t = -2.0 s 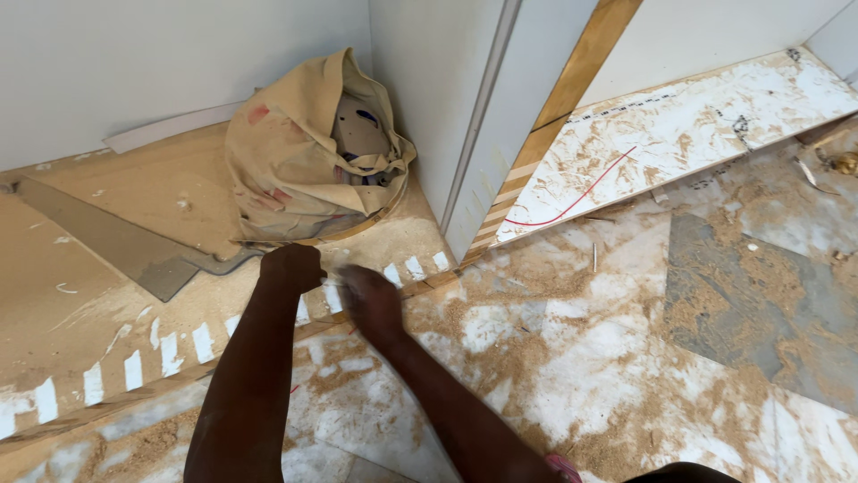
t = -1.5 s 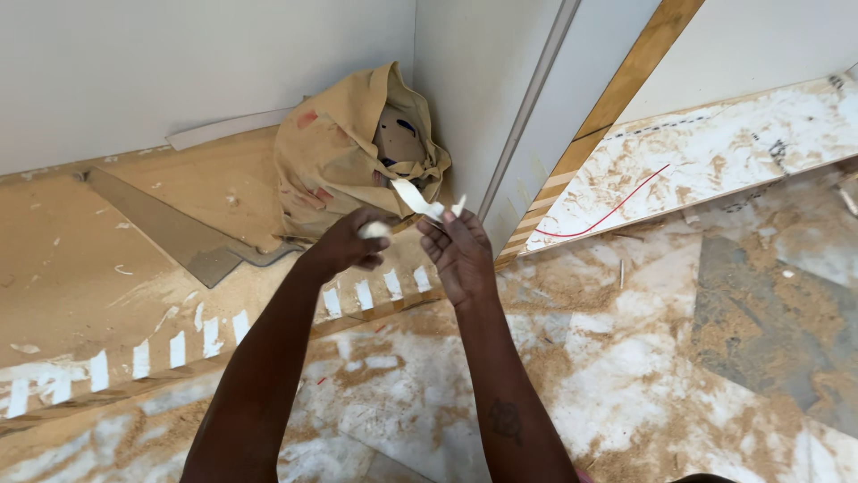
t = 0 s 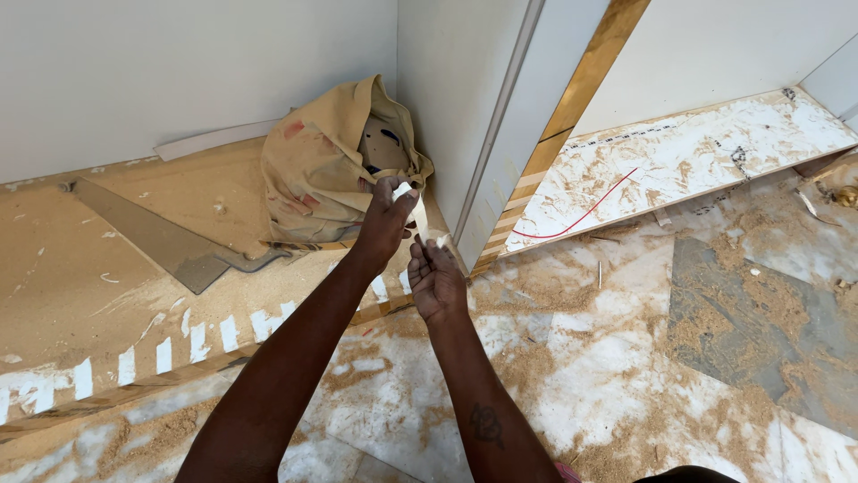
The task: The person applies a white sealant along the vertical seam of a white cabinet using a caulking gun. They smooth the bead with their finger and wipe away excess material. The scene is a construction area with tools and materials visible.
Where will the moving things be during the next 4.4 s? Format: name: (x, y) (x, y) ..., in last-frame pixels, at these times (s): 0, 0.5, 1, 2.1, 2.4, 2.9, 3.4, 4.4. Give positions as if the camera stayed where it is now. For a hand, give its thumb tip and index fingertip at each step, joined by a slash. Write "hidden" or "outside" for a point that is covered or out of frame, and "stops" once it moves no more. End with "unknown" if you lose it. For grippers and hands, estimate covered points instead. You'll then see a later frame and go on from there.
white ball of wadded masking tape: (408, 205) (424, 218) (441, 246) (450, 270) (457, 282) (446, 248) (450, 249) (457, 245)
left hand: (413, 192)/(409, 185) (416, 192)/(419, 185) (433, 219)/(439, 224) (452, 241)/(456, 260) (461, 263)/(458, 268) (460, 251)/(453, 232) (468, 250)/(466, 245) (469, 247)/(463, 246)
right hand: (430, 241)/(429, 242) (431, 250)/(424, 252) (442, 254)/(439, 251) (453, 266)/(452, 264) (471, 278)/(465, 280) (464, 291)/(462, 290) stops

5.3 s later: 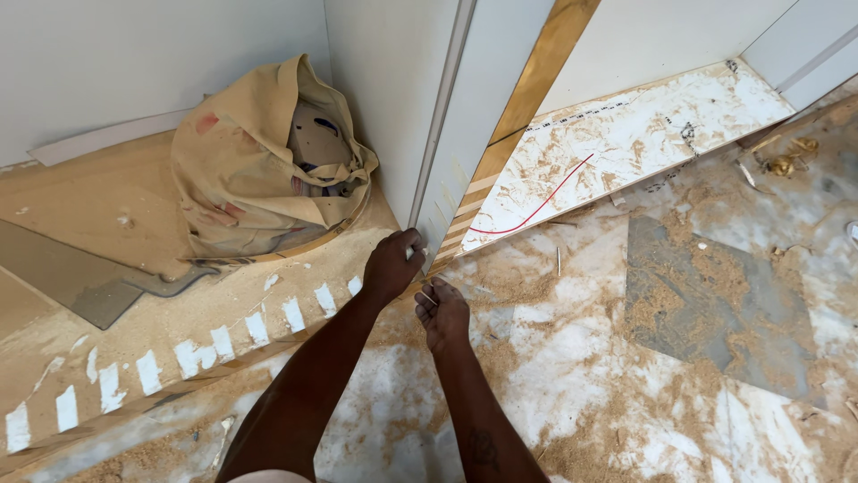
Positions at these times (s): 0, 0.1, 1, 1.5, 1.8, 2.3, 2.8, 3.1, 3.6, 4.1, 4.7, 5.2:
white ball of wadded masking tape: (409, 252) (410, 259) (435, 305) (390, 291) (398, 282) (405, 287) (400, 286) (400, 279) (397, 264) (404, 276) (414, 277) (397, 245)
strip of masking tape: hidden hidden (449, 279) (475, 230) (512, 239) (416, 268) (412, 273) (405, 278) (405, 276) hidden hidden hidden
left hand: (422, 254)/(419, 249) (421, 261)/(417, 256) (443, 312)/(444, 290) (408, 290)/(394, 281) (416, 297)/(411, 272) (413, 315)/(410, 241) (412, 312)/(424, 254) (412, 297)/(418, 256) (409, 263)/(394, 252) (399, 248)/(396, 264) (427, 288)/(422, 265) (416, 242)/(405, 251)
right hand: (441, 283)/(434, 279) (441, 282)/(436, 278) (457, 271)/(461, 272) (484, 231)/(486, 234) (513, 249)/(515, 243) (430, 292)/(427, 266) (422, 301)/(414, 276) (417, 297)/(419, 277) (407, 294)/(419, 278) (393, 292)/(414, 257) (442, 268)/(424, 264) (439, 278)/(435, 265)

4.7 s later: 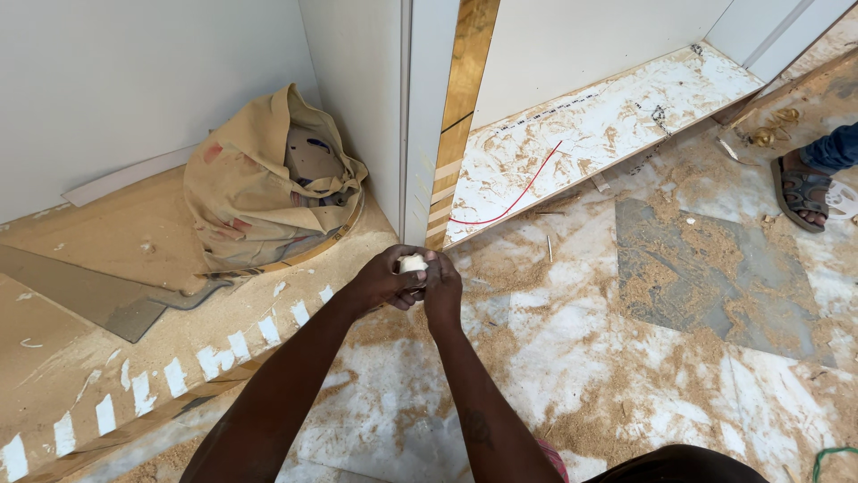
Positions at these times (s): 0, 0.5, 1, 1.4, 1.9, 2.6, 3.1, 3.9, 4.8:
white ball of wadded masking tape: (412, 266) (394, 239) (409, 245) (412, 251) (409, 251) (406, 243) (396, 236) hidden (415, 244)
left hand: (424, 273)/(418, 256) (411, 234)/(401, 245) (411, 222)/(412, 226) (414, 226)/(407, 239) (406, 222)/(411, 245) (415, 239)/(415, 216) (406, 232)/(408, 211) (412, 220)/(406, 219) (426, 259)/(417, 256)
right hand: (435, 254)/(419, 253) (435, 265)/(430, 254) (411, 272)/(424, 252) (419, 269)/(430, 246) (394, 283)/(426, 244) (391, 309)/(402, 280) (393, 310)/(399, 285) (399, 305)/(399, 288) (412, 278)/(435, 251)

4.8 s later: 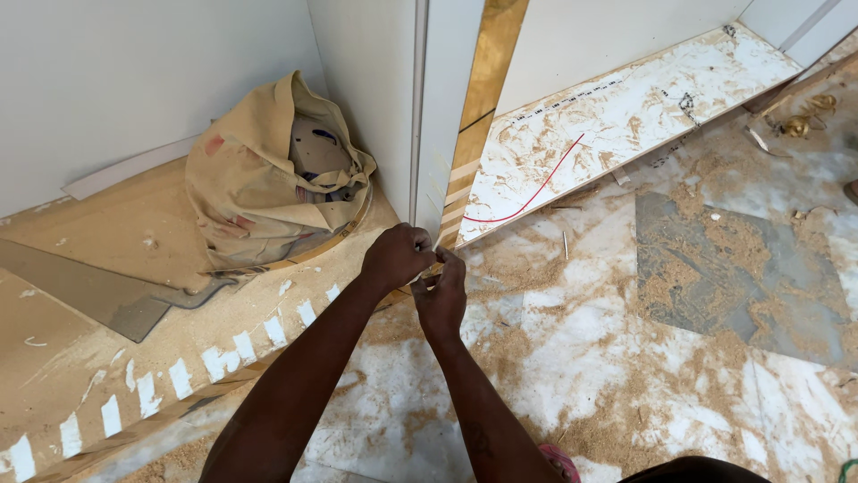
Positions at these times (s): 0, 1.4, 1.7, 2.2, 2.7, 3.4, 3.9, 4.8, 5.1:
white ball of wadded masking tape: (420, 244) (418, 276) (418, 275) (417, 276) (428, 270) (416, 298) (402, 274) (414, 276) (411, 274)
strip of masking tape: (453, 216) (467, 224) (478, 217) (523, 192) (480, 252) (413, 275) (424, 257) (421, 272) (419, 274)
left hand: (431, 259)/(422, 256) (431, 264)/(427, 264) (435, 281)/(431, 266) (432, 274)/(432, 267) (444, 285)/(443, 257) (433, 311)/(427, 272) (422, 286)/(410, 248) (407, 265)/(420, 248) (392, 254)/(412, 247)
right hand: (416, 279)/(441, 251) (487, 224)/(479, 220) (496, 213)/(487, 209) (535, 193)/(530, 186) (497, 234)/(489, 234) (473, 296)/(450, 287) (486, 286)/(462, 276) (471, 319)/(451, 304) (469, 319)/(450, 311)

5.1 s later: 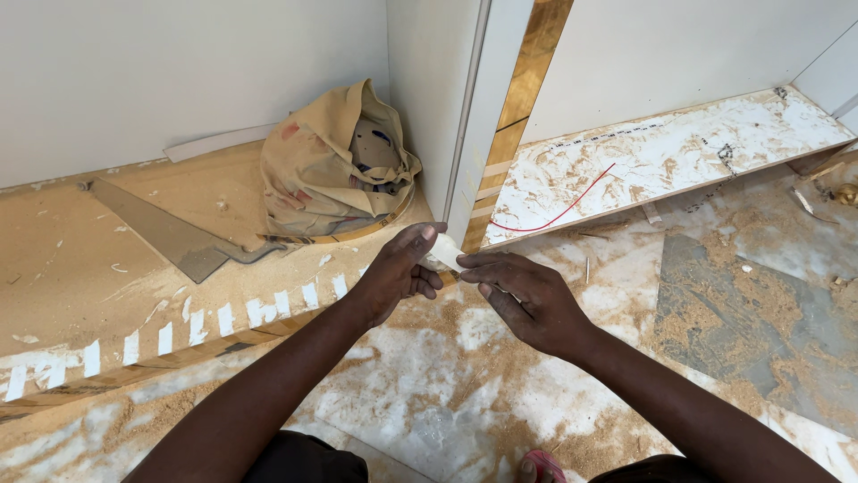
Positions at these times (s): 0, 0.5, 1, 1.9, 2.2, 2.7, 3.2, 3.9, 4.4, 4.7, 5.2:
white ball of wadded masking tape: (440, 252) (427, 246) (426, 232) (462, 253) (464, 256) (461, 263) (464, 274) (453, 275) (441, 282) (425, 229) (447, 222)
strip of masking tape: (446, 250) (442, 246) (440, 244) (466, 252) (464, 251) hidden hidden hidden hidden hidden hidden
left hand: (426, 228)/(445, 232) (423, 232)/(437, 226) (413, 219)/(425, 211) (447, 240)/(462, 226) (449, 239)/(463, 220) (442, 239)/(449, 226) (458, 260)/(463, 269) (470, 282)/(469, 267) (466, 289)/(454, 283) (448, 235)/(449, 205) (465, 222)/(460, 194)
right hand: (482, 290)/(466, 279) (480, 298)/(463, 283) (486, 295)/(468, 282) (475, 271)/(479, 274) (474, 270)/(489, 254) (464, 278)/(475, 261) (461, 290)/(481, 274) (470, 282)/(475, 282) (449, 314)/(462, 287) (460, 292)/(462, 284) (463, 288)/(463, 282)

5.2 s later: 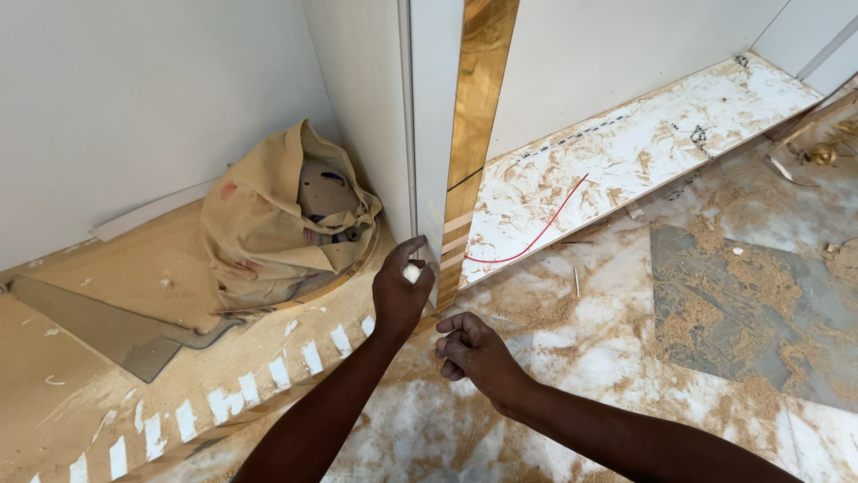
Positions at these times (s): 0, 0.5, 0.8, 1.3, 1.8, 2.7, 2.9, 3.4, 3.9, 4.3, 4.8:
white ball of wadded masking tape: (412, 272) (403, 264) (403, 257) (407, 266) (419, 287) (445, 331) (436, 321) (441, 304) stops
strip of masking tape: (453, 251) (453, 251) (453, 251) (453, 251) (453, 251) (467, 257) (475, 244) (539, 271) (446, 299) (447, 306) (451, 305)
left hand: (431, 270)/(421, 239) (423, 256)/(417, 243) (420, 250)/(415, 245) (421, 271)/(414, 266) (438, 297)/(430, 295) (465, 330)/(447, 308) (448, 310)/(443, 301) (452, 319)/(450, 285) (456, 329)/(440, 267) (454, 323)/(451, 282) (453, 299)/(455, 291)
right hand: (441, 343)/(441, 334) (447, 342)/(447, 333) (449, 346)/(445, 336) (457, 339)/(454, 331) (462, 300)/(460, 303) (479, 261)/(484, 267) (491, 248)/(495, 244) (550, 281)/(543, 270) (484, 317)/(463, 289) (482, 323)/(462, 298) (467, 329)/(464, 296)

